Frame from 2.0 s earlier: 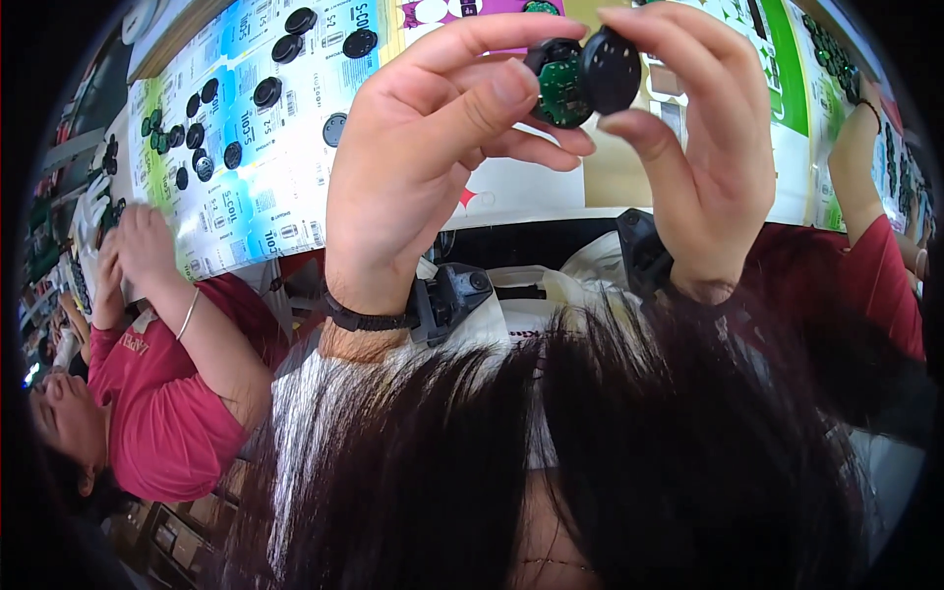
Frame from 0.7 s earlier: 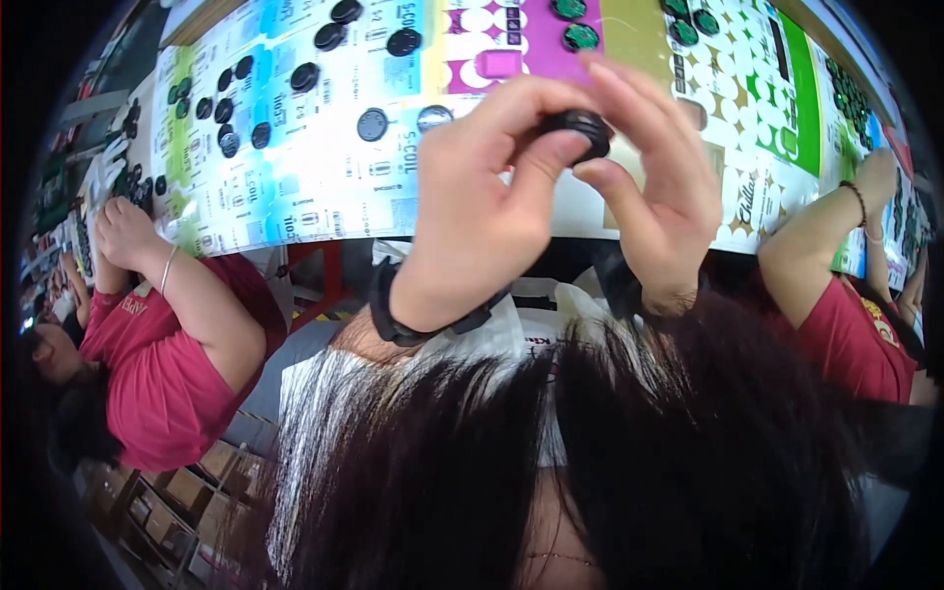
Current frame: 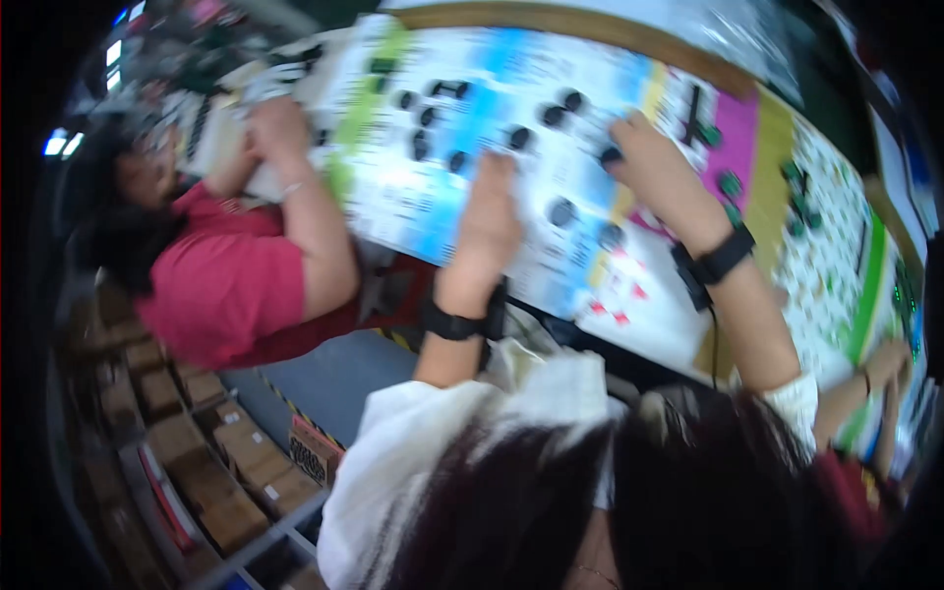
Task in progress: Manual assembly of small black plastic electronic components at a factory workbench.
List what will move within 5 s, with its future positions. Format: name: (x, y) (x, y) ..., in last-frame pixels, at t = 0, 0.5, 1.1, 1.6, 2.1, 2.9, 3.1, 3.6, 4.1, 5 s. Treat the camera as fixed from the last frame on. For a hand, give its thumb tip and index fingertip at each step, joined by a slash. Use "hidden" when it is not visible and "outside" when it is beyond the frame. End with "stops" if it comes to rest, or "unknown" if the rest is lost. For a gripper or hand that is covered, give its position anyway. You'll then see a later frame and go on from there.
round black housing with green circuit board: (710, 136) (710, 136) (753, 145) (773, 193) (757, 239) (774, 259) (780, 245) (799, 244) (794, 246) (787, 245)
round black plastic cap: (609, 156) (695, 183) (784, 241) (785, 277) (753, 269) (768, 269) (766, 262) (774, 260) (769, 256) (763, 250)
left hand: (499, 201)/(503, 158) (636, 153)/(639, 112) (751, 144)/(746, 122) (765, 203)/(777, 185) (765, 251)/(774, 229) (768, 260)/(781, 236) (771, 248)/(785, 226) (786, 253)/(796, 216) (785, 261)/(792, 225) (781, 261)/(785, 229)
right hand: (617, 165)/(612, 137) (715, 194)/(705, 171) (796, 251)/(804, 222) (794, 284)/(805, 254) (769, 277)/(772, 247) (765, 284)/(786, 247) (768, 273)/(795, 236) (782, 275)/(813, 236) (778, 277)/(806, 234) (774, 273)/(798, 237)

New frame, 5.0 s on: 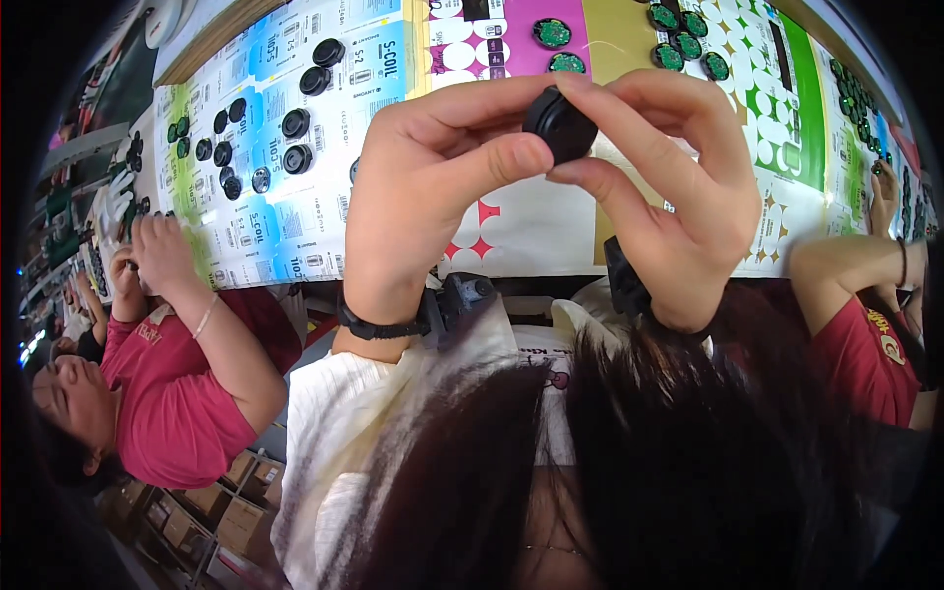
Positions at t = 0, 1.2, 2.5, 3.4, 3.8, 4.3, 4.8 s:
round black housing with green circuit board: (546, 121) (305, 130) (330, 122) stops
round black housing with green circuit board: (552, 32) (552, 32) (550, 62) (553, 143) (545, 163) (574, 146) (564, 163)
round black plastic cap: hidden hidden (633, 123) (615, 132) (610, 142) (638, 138) (595, 147)
left hand: (557, 154)/(559, 83) (303, 151)/(307, 119) (565, 83)/(559, 71) (555, 163)/(573, 118) (541, 138)/(576, 127) (571, 131)/(589, 112) (564, 146)/(580, 131)
right hand: (576, 168)/(570, 88) (391, 193)/(386, 160) (651, 137)/(647, 109) (613, 180)/(619, 107) (599, 196)/(613, 112) (622, 177)/(632, 118) (609, 186)/(618, 129)

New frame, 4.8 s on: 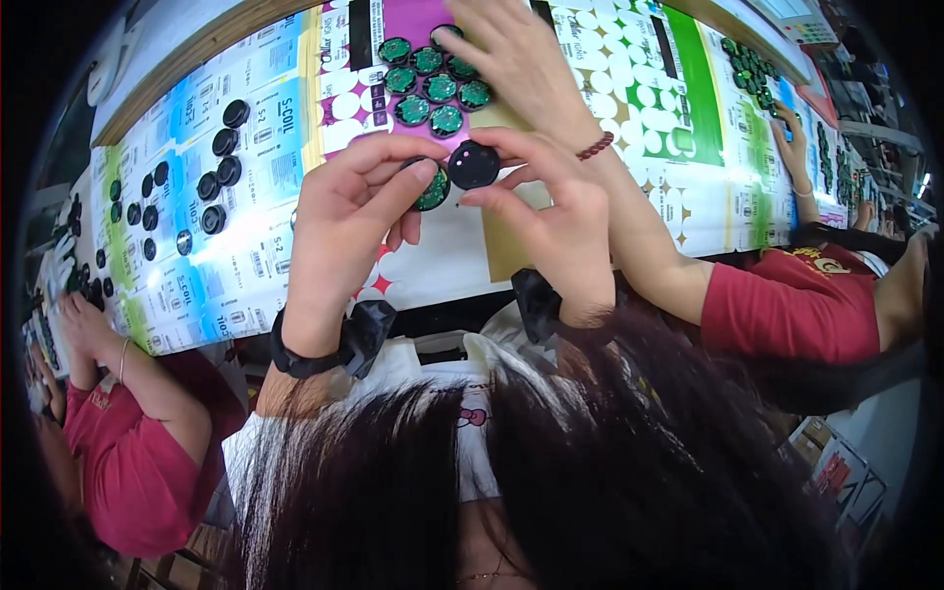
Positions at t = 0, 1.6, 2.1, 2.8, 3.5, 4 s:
round black housing with green circuit board: (425, 183) (448, 196) (448, 188) (445, 215) (272, 168) hidden
round black plastic cap: (474, 165) (452, 213) (451, 211) (426, 247) hidden hidden
round black plastic cap: (286, 228) (286, 228) (286, 228) (286, 228) (318, 219) (347, 212)
left hand: (423, 166)/(441, 150) (409, 224)/(451, 155) (419, 215)/(448, 158) (412, 246)/(422, 206) (254, 212)/(254, 166) (265, 201)/(260, 159)
right hand: (481, 197)/(479, 140) (445, 251)/(453, 176) (445, 251)/(440, 191) (419, 264)/(418, 188) (295, 242)/(285, 222) (349, 217)/(331, 197)

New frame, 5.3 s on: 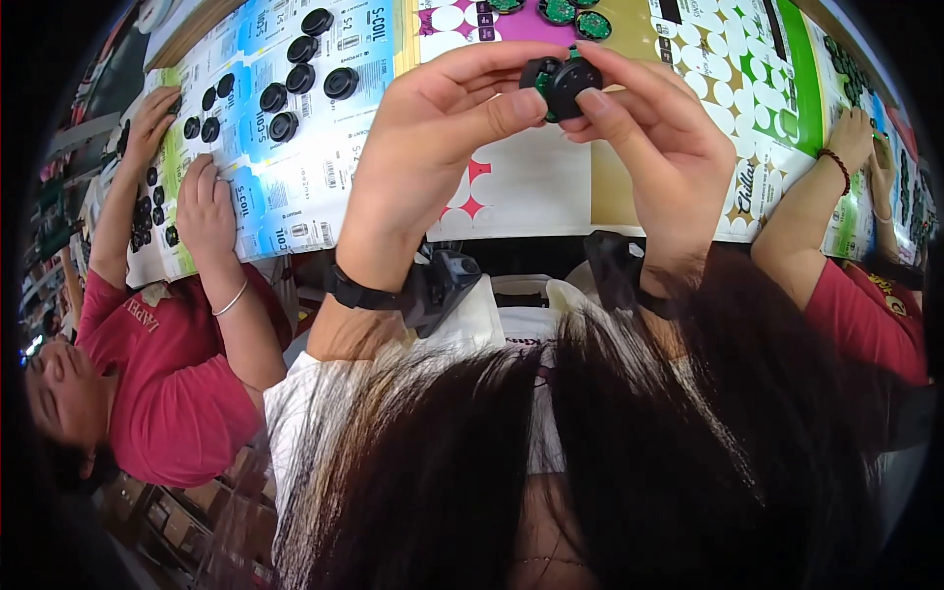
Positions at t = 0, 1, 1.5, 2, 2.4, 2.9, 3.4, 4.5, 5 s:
round black plastic cap: (574, 87) (551, 102) (535, 126) (522, 132) (446, 119) (353, 237) hidden hidden hidden
round black housing with green circuit board: (541, 88) (511, 89) (515, 108) (519, 116) (506, 109) (496, 143) (420, 180) (261, 195) (261, 195)
left hand: (540, 100)/(552, 52) (481, 70)/(507, 42) (478, 122)/(508, 48) (477, 147)/(519, 66) (445, 140)/(470, 62) (409, 238)/(412, 181) (341, 271)/(343, 245) (129, 202)/(129, 197) (79, 304)/(72, 275)
right hand: (583, 105)/(578, 49) (535, 140)/(553, 62) (541, 147)/(559, 69) (515, 165)/(522, 82) (488, 162)/(468, 69) (473, 211)/(431, 161) (347, 273)/(330, 225) (602, 385)/(506, 294) unknown

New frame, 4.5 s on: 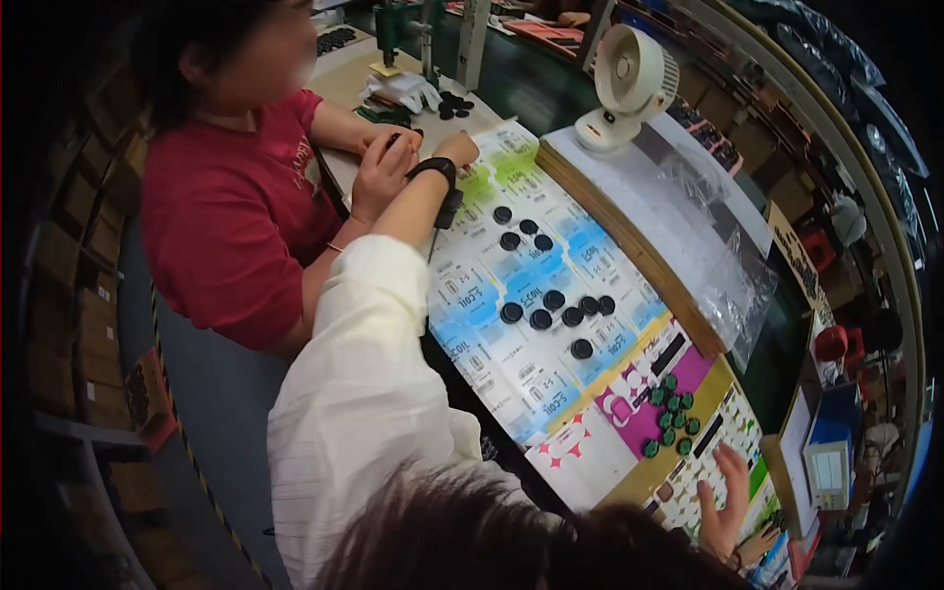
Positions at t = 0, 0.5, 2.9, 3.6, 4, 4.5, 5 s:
clear plastic bag of black caps: hidden hidden (812, 368) (663, 451) (665, 438) (633, 440) (652, 426)
left hand: (471, 148)/(467, 142) (546, 194)/(554, 177) (605, 367)/(616, 353) (612, 450)/(620, 447) (645, 444)/(643, 441) (641, 442)/(617, 458) (650, 428)/(639, 446)
right hand: (701, 491)/(715, 458) (777, 468)/(800, 414) (899, 333)/(890, 324) (710, 442)/(721, 449) (675, 451)/(681, 461) (621, 454)/(625, 459) (643, 443)/(643, 458)

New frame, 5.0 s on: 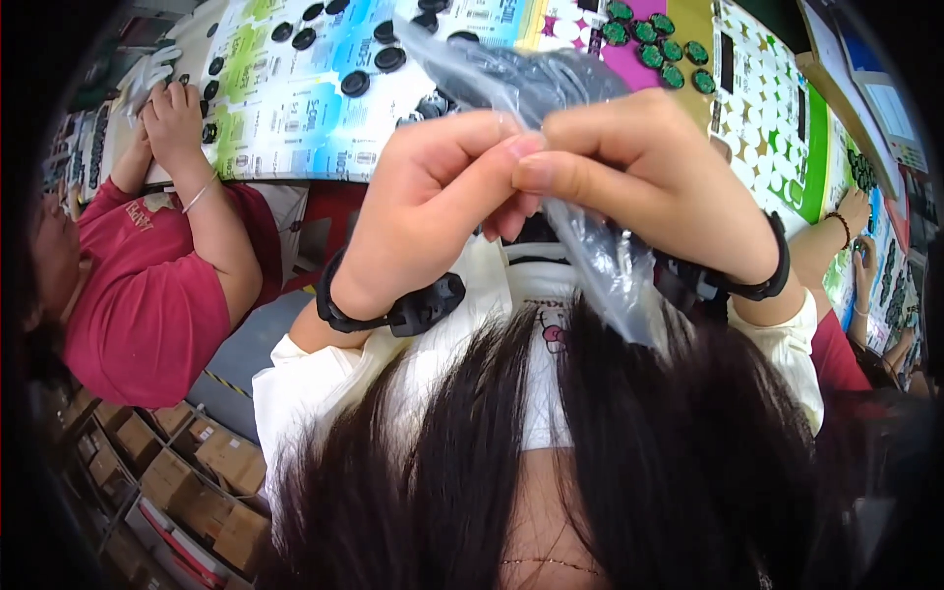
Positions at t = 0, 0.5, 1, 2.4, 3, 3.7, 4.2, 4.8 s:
clear plastic bag of black caps: (546, 133) (607, 69) hidden outside stops
handful of black plastic caps: hidden hidden hidden hidden outside outside outside (465, 11)
left hand: (527, 143)/(539, 189) (544, 37)/(522, 141) unknown
right hand: (534, 182)/(573, 203) (684, 11)/(704, 81) unknown

